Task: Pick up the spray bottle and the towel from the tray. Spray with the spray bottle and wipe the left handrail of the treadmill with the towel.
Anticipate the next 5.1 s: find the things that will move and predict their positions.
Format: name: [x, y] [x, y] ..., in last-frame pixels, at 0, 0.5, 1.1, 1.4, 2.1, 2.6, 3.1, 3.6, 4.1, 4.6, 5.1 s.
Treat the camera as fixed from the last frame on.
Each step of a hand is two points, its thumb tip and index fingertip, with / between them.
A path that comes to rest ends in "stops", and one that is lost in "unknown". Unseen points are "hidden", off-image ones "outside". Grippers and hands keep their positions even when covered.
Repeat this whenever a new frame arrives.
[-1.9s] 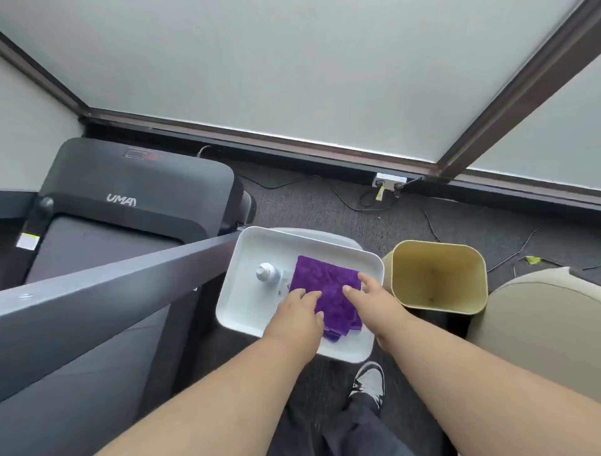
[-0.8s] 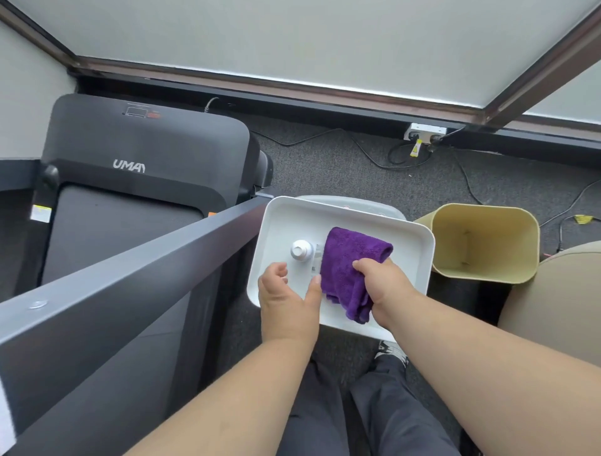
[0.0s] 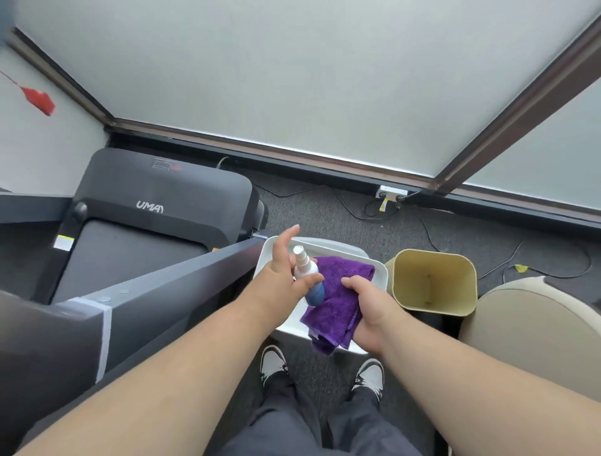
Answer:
purple towel: [336, 303] [340, 354] outside hidden hidden hidden hidden hidden hidden hidden hidden
small white spray bottle: [308, 277] [268, 328] outside hidden hidden hidden hidden hidden hidden hidden hidden
left hand: [315, 273]/[297, 227] [304, 305]/[222, 258] unknown
right hand: [338, 284]/[329, 283] [335, 325]/[314, 316] unknown

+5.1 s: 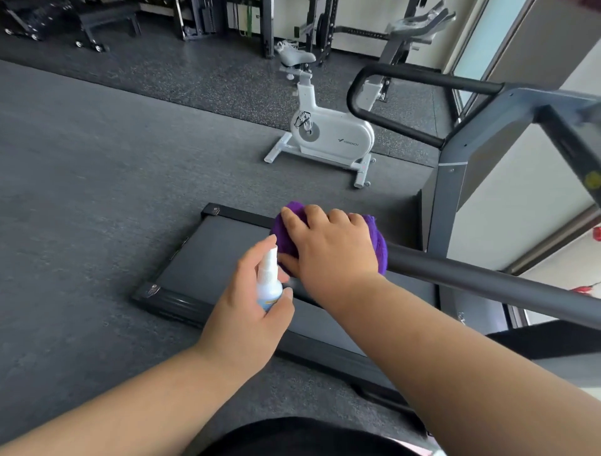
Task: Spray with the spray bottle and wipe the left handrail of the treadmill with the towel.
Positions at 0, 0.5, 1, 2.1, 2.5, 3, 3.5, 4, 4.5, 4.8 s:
purple towel: [327, 237] [335, 245] [296, 249] [289, 237] [306, 243] [354, 256] [321, 242] [355, 238] [493, 285] [555, 300]
small white spray bottle: [269, 290] [211, 262] [187, 257] [180, 255] [179, 256] [165, 247] [223, 246] [262, 261] [358, 300] [419, 336]
left hand: [287, 294]/[280, 244] [231, 269]/[226, 227] [209, 264]/[201, 218] [205, 263]/[194, 216] [201, 265]/[194, 216] [191, 260]/[182, 210] [244, 261]/[241, 213] [279, 277]/[288, 224] [367, 311]/[401, 270] [425, 345]/[470, 301]
right hand: [279, 251]/[291, 209] [303, 239]/[329, 212] [259, 280]/[261, 265] [263, 250]/[275, 221] [250, 267]/[262, 255] [351, 235]/[369, 227] [301, 237]/[329, 219] [292, 233]/[327, 218] [462, 287]/[488, 261] [485, 278]/[504, 267]

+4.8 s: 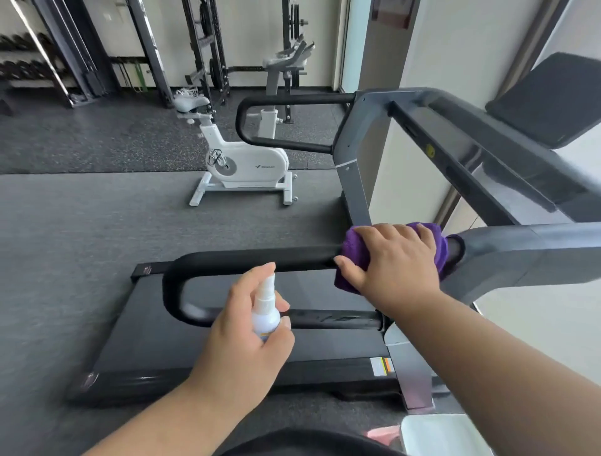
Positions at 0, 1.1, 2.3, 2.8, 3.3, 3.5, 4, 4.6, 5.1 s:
purple towel: [390, 252] [391, 254] [210, 260] [189, 284] [136, 322] [216, 337] [435, 233] [348, 248] [217, 257]
small white spray bottle: [266, 318] [352, 330] [87, 342] [32, 350] [23, 367] [111, 360] [273, 327] [239, 336] [90, 358]
left hand: [286, 324]/[284, 276] [363, 336]/[378, 286] [121, 347]/[99, 297] [73, 359]/[41, 309] [63, 384]/[43, 316] [147, 377]/[127, 324] [291, 343]/[298, 288] [259, 339]/[260, 293] [126, 360]/[97, 313]
right hand: [336, 253]/[357, 238] [369, 278]/[381, 231] [153, 289]/[175, 262] [150, 330]/[159, 326] [113, 323]/[130, 311] [225, 315]/[231, 303] [434, 219]/[446, 203] [298, 248]/[318, 234] [152, 277]/[186, 251]

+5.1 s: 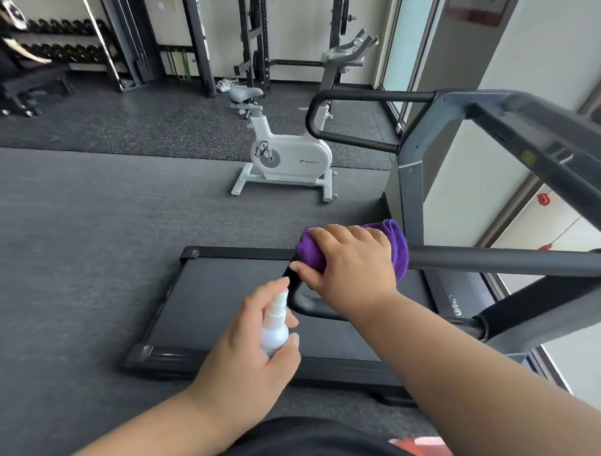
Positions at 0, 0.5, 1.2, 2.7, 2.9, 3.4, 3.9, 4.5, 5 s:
purple towel: [355, 247] [313, 256] [335, 344] [565, 368] [542, 367] [472, 357] [415, 354] [457, 363] outside
small white spray bottle: [274, 334] [196, 333] [291, 298] [538, 262] [509, 265] [417, 267] [333, 270] [434, 279] [465, 298]
left hand: [290, 339]/[294, 291] [222, 346]/[218, 291] [307, 310]/[321, 268] [534, 265]/[555, 232] [506, 266]/[521, 239] [423, 268]/[431, 238] [346, 271]/[348, 239] [442, 285]/[453, 249] [479, 303]/[481, 261]
right hand: [295, 261]/[317, 239] [263, 289]/[266, 265] [320, 341]/[334, 313] [573, 359]/[533, 340] [535, 356]/[521, 331] [462, 351]/[453, 319] [408, 346]/[396, 324] [449, 353]/[442, 338] outside

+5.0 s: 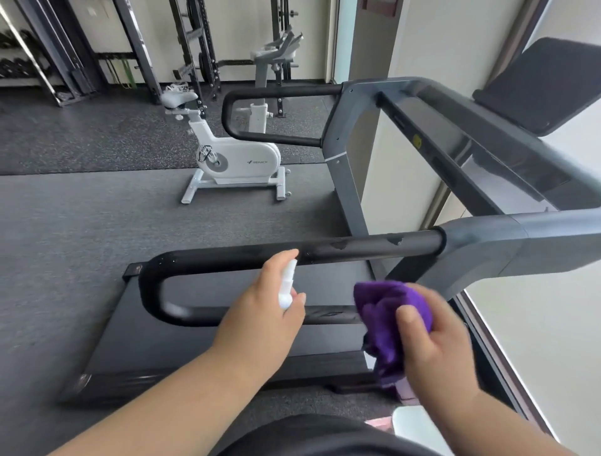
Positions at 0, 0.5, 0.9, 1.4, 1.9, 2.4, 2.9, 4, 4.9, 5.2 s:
purple towel: [388, 324] [399, 240] [325, 246] [342, 249] [393, 248] [371, 251] [294, 252] [152, 277] [135, 277] [171, 275]
small white spray bottle: [285, 293] [278, 331] [290, 336] [286, 335] [302, 332] [307, 331] [255, 335] [28, 332] outside outside
left hand: [304, 296]/[298, 254] [300, 331]/[293, 290] [313, 337]/[303, 291] [308, 335]/[296, 289] [322, 336]/[319, 289] [325, 334]/[324, 285] [279, 335]/[270, 291] [66, 330]/[36, 291] [17, 348]/outside [23, 345]/outside
right hand: [401, 312]/[388, 297] [362, 228]/[370, 230] [273, 271]/[287, 234] [287, 264]/[302, 237] [366, 264]/[373, 227] [354, 261]/[358, 227] [275, 242]/[284, 225] [110, 298]/[137, 274] [100, 282]/[143, 266] [126, 313]/[142, 297]

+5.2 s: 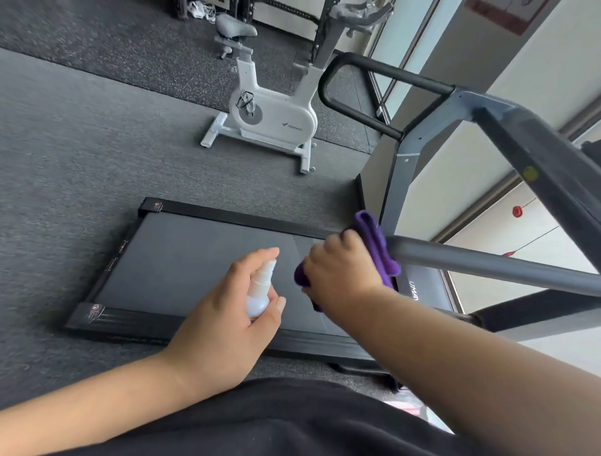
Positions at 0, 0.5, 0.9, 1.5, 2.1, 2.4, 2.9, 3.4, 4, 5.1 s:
purple towel: [362, 254] [398, 254] [367, 246] [421, 255] [383, 247] [456, 263] [510, 260] [579, 283] [547, 277] [514, 271]
small white spray bottle: [257, 300] [266, 287] [308, 289] [321, 293] [367, 306] [398, 308] [529, 315] [580, 351] outside [577, 371]
left hand: [279, 304]/[281, 257] [290, 293]/[293, 248] [328, 298]/[339, 256] [339, 306]/[349, 262] [374, 317]/[409, 275] [400, 324]/[439, 282] [529, 322]/[566, 279] [576, 358]/outside [584, 375]/outside [580, 377]/outside
right hand: [303, 280]/[315, 266] [393, 229]/[398, 232] [321, 282]/[325, 271] [421, 239]/[422, 228] [352, 264]/[362, 231] [448, 267]/[448, 236] [475, 257]/[471, 246] [576, 273]/[570, 276] [544, 300]/[543, 255] [509, 294]/[509, 241]

